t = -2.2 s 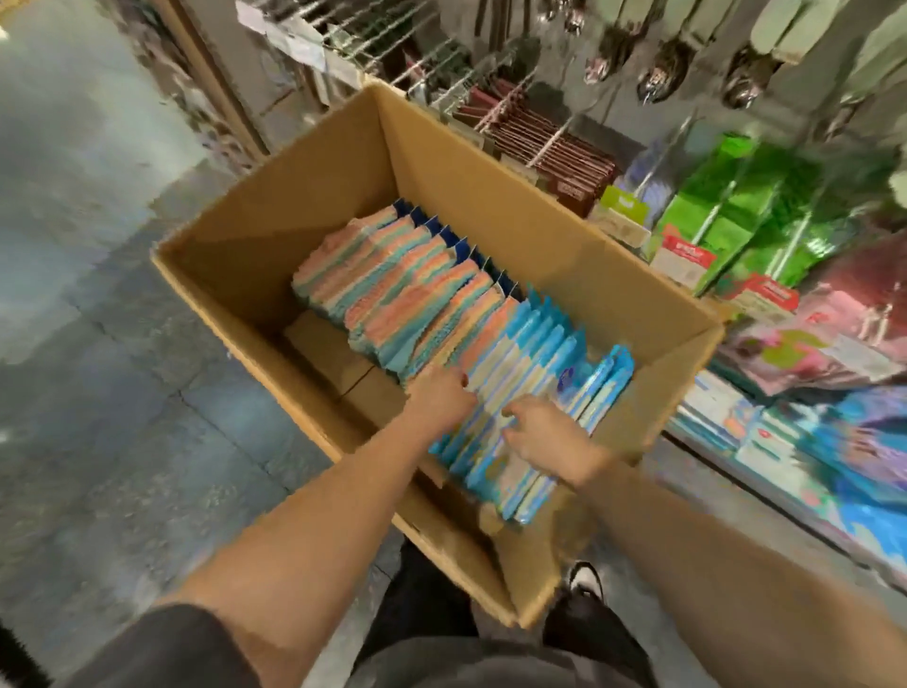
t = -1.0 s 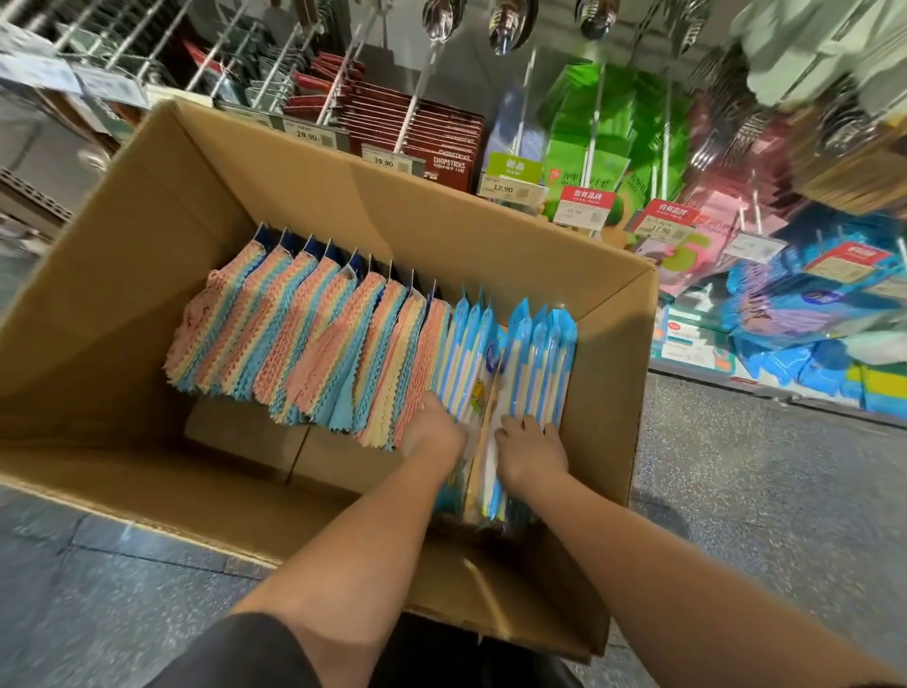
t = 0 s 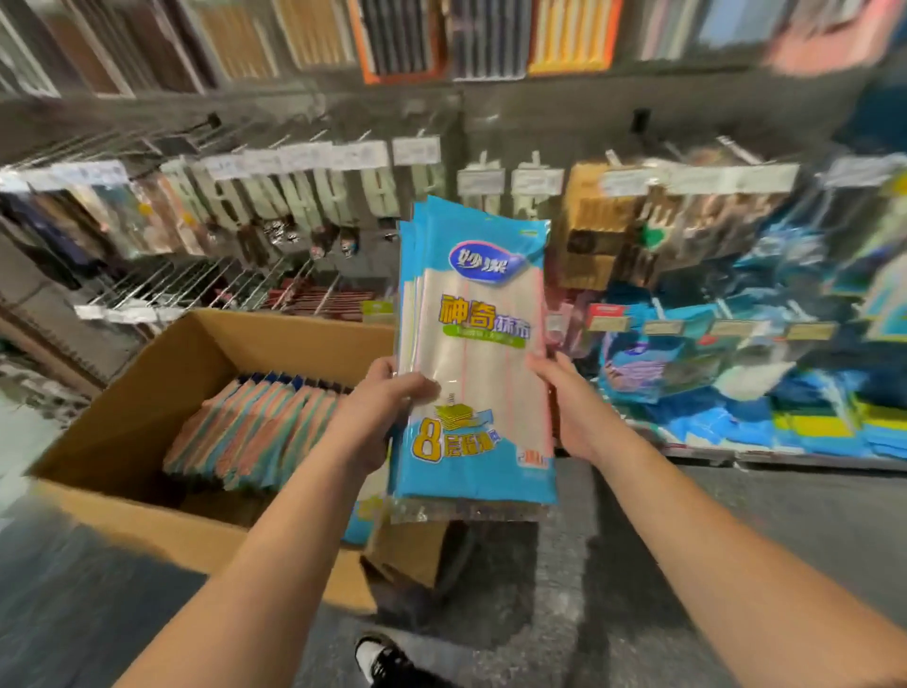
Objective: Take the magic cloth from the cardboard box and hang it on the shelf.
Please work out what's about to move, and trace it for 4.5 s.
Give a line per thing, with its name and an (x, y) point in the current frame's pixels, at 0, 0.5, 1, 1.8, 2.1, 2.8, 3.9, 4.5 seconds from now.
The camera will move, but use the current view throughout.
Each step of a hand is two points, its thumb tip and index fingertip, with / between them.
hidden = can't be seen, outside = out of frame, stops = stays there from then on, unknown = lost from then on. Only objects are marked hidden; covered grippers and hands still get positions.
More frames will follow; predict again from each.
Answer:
blue magic cloth pack: (479, 355) outside outside outside outside outside outside outside
blue magic cloth pack: (415, 348) (845, 275) outside outside outside outside outside outside
blue magic cloth pack: (404, 343) (839, 265) hidden hidden hidden hidden hidden hidden
left hand: (439, 394)/(423, 378) outside/(897, 324) outside outside outside outside outside outside
right hand: (520, 355)/(527, 352) outside outside outside outside outside outside outside

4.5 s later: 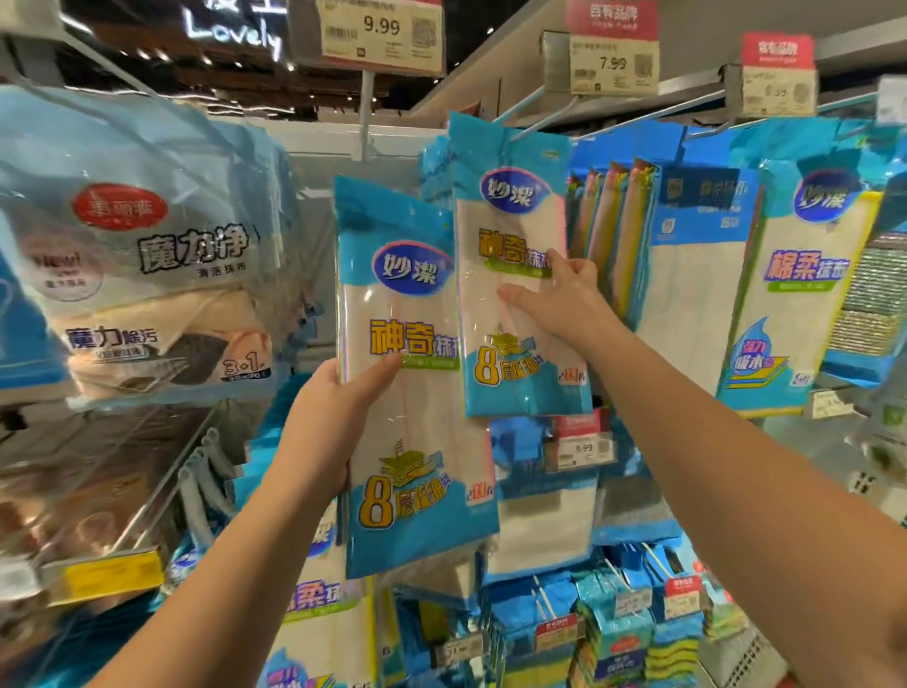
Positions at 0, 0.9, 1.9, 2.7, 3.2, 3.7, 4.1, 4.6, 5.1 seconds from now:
blue magic cloth pack: (414, 376) (408, 403) (468, 360) (552, 296) (540, 300) (524, 279) (512, 274) (526, 268) hidden
blue magic cloth pack: hidden hidden (385, 309) (466, 313) (453, 327) (446, 335) (399, 341) (448, 340) (509, 330)
left hand: (400, 354)/(397, 356) (370, 387)/(376, 383) (432, 360)/(412, 351) (498, 364)/(463, 360) (476, 350)/(466, 345) (438, 336)/(431, 342) (368, 358)/(364, 361) (406, 362)/(404, 353) (471, 355)/(463, 347)
right hand: (502, 281)/(551, 250) (506, 258)/(518, 250) (533, 210)/(534, 183) (591, 147)/(622, 109) (557, 198)/(608, 147) (517, 285)/(571, 228) (494, 292)/(549, 238) (504, 290)/(557, 242) (563, 201)/(569, 194)

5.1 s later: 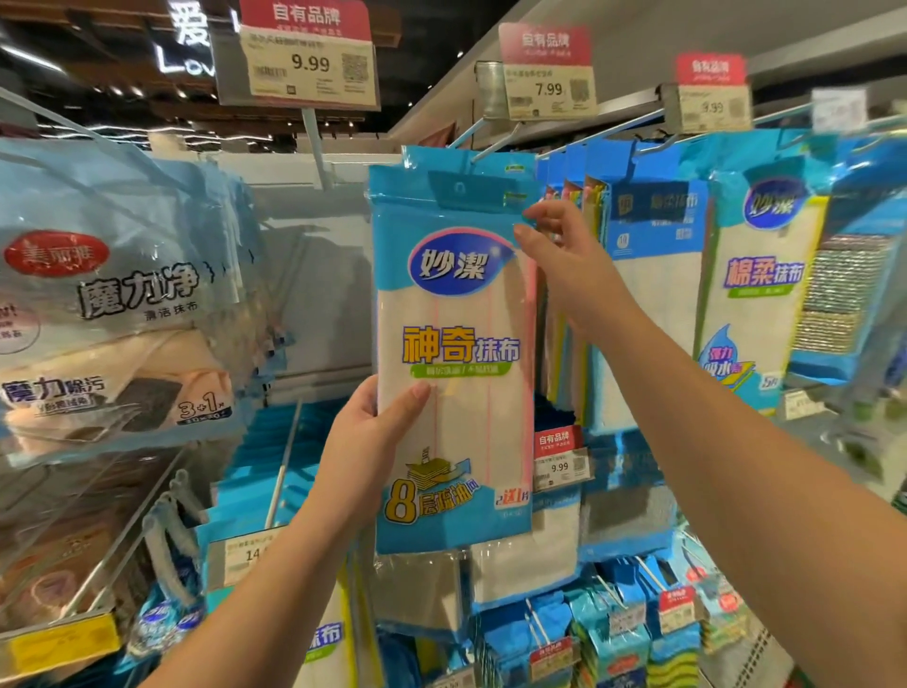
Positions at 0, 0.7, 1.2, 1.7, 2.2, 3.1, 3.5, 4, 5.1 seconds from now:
blue magic cloth pack: (456, 362) (508, 306) (520, 313) (491, 305) (476, 286) (456, 329) stops
left hand: (431, 383)/(426, 374) (478, 381)/(460, 362) (492, 378)/(470, 363) (465, 343)/(454, 341) (447, 338)/(432, 345) (72, 646)/(91, 621) unknown
right hand: (515, 223)/(521, 215) (554, 172)/(573, 130) (554, 166)/(567, 133) (500, 290)/(540, 231) (485, 328)/(530, 273) (273, 570)/(301, 548) outside unknown

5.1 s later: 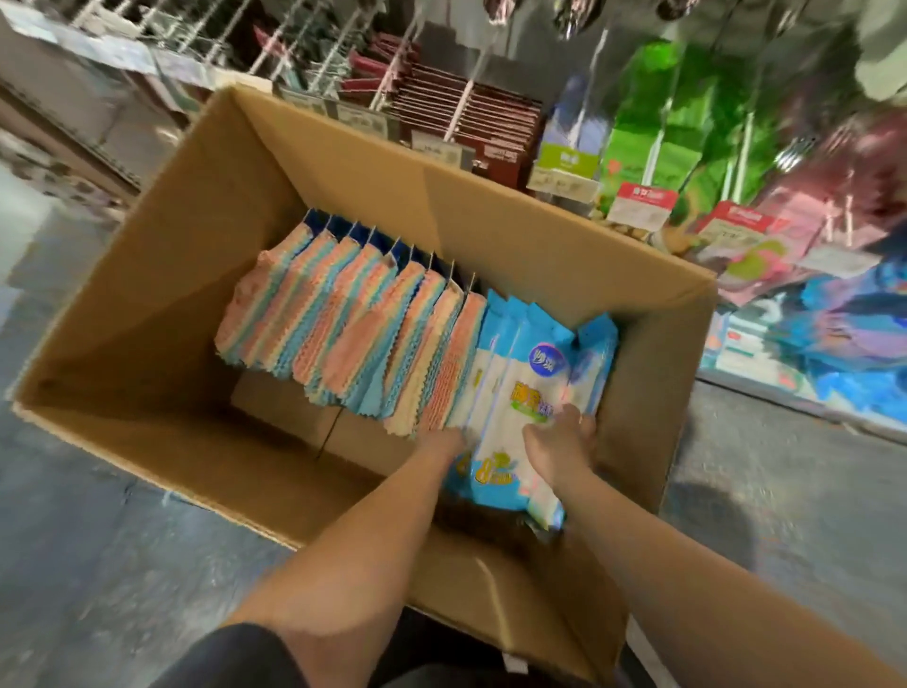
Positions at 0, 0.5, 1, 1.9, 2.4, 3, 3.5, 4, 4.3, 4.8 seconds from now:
blue magic cloth pack: (581, 404) (561, 408) (547, 409) (516, 359) outside outside outside outside outside hidden
blue magic cloth pack: hidden (544, 407) (523, 404) (417, 337) outside outside outside outside outside hidden
blue magic cloth pack: hidden (529, 406) (506, 400) (388, 343) outside outside hidden hidden hidden hidden
blue magic cloth pack: hidden (516, 401) (490, 393) (365, 330) outside outside hidden hidden hidden hidden
left hand: (455, 433)/(446, 440) (494, 405)/(478, 445) (527, 406)/(473, 390) (435, 358)/(439, 346) outside outside outside outside unknown
right hand: (532, 430)/(559, 412) (551, 424)/(550, 429) (534, 436)/(541, 437) (570, 362)/(611, 305) outside outside outside outside unknown

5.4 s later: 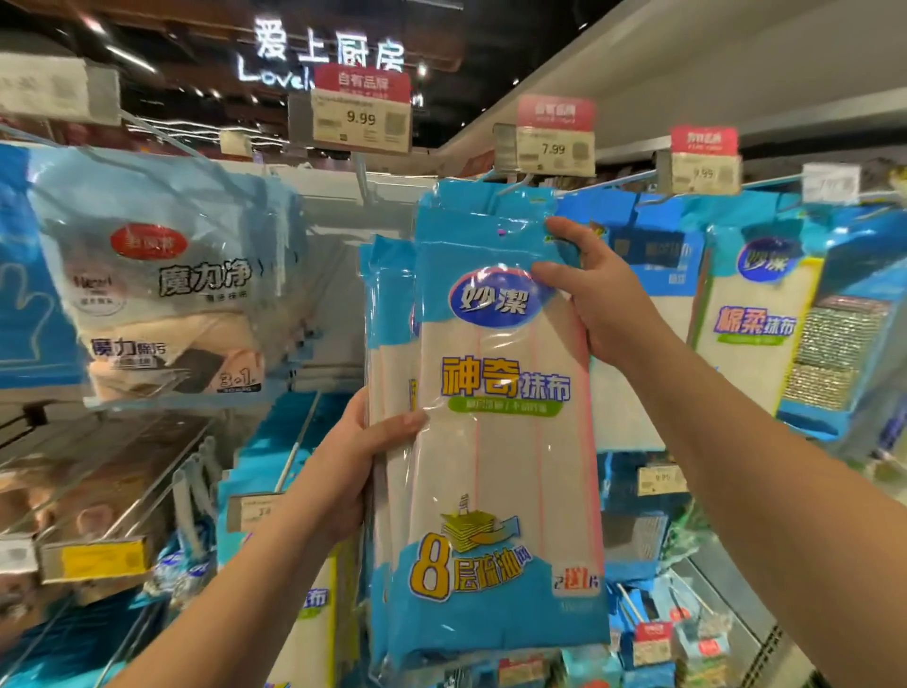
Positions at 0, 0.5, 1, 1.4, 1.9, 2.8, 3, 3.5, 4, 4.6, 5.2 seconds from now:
blue magic cloth pack: (499, 437) (588, 367) (600, 352) (591, 353) (521, 339) (491, 320) (481, 250) (481, 250) (481, 250) hidden hidden
blue magic cloth pack: (394, 440) (466, 385) (474, 374) (466, 381) (384, 463) (366, 502) (379, 503) (391, 511) (450, 467) (518, 358) (521, 349)
blue magic cloth pack: hidden hidden hidden hidden hidden hidden hidden hidden (360, 405) (420, 475) (464, 540)
left hand: (427, 427)/(423, 387) (473, 363)/(453, 343) (476, 330)/(462, 332) (477, 336)/(456, 334) (346, 419)/(340, 391) (330, 471)/(334, 430) (349, 483)/(348, 433) (370, 490)/(368, 430) (390, 454)/(402, 409) (445, 432)/(438, 396) (458, 398)/(443, 386)
right hand: (533, 268)/(542, 226) (559, 222)/(574, 179) (557, 208)/(567, 175) (542, 294)/(590, 254) (505, 324)/(559, 278) (489, 325)/(543, 283) (485, 301)/(499, 295) (471, 324)/(480, 297) (488, 294)/(515, 257) (541, 214)/(574, 185) (533, 219)/(565, 201)

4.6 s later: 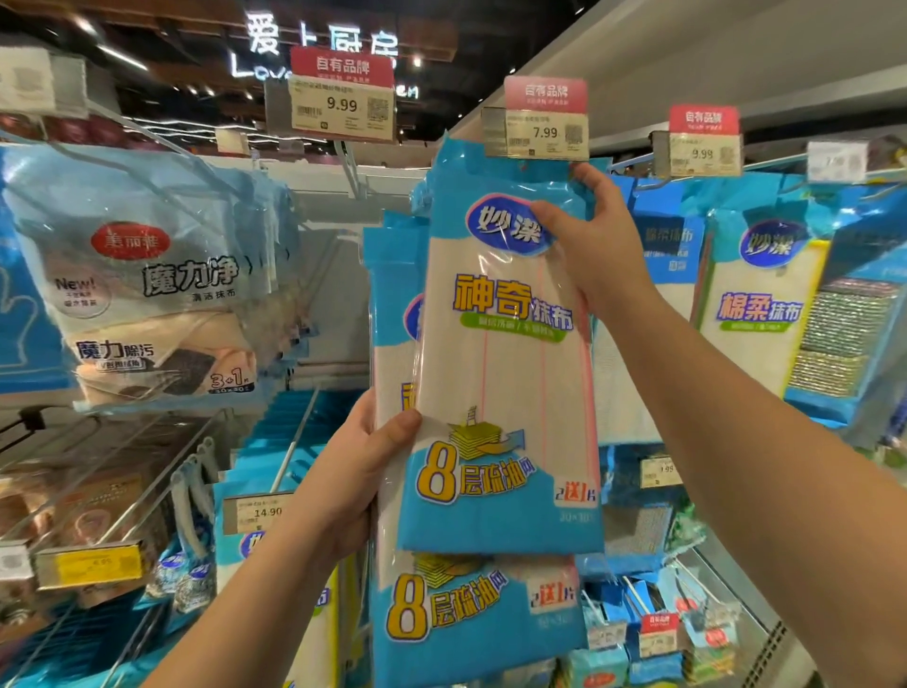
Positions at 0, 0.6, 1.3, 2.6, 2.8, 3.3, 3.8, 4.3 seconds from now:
blue magic cloth pack: (507, 352) (512, 342) (493, 321) (487, 234) (487, 234) (487, 234) hidden hidden
blue magic cloth pack: (411, 475) (458, 541) (366, 488) (402, 478) (405, 469) (432, 469) (502, 377) (517, 333)
blue magic cloth pack: hidden hidden (337, 265) (369, 251) (370, 248) (401, 245) (405, 405) (415, 414)
left hand: (433, 431)/(430, 392) (449, 395)/(436, 382) (352, 446)/(336, 423) (364, 467)/(362, 431) (366, 471)/(366, 436) (398, 444)/(385, 420) (437, 437)/(428, 413) (464, 429)/(443, 409)
right hand: (533, 201)/(568, 170) (525, 207)/(559, 188) (485, 334)/(547, 280) (463, 301)/(485, 283) (464, 304)/(498, 267) (481, 306)/(491, 270) (543, 222)/(573, 186) (538, 203)/(560, 177)

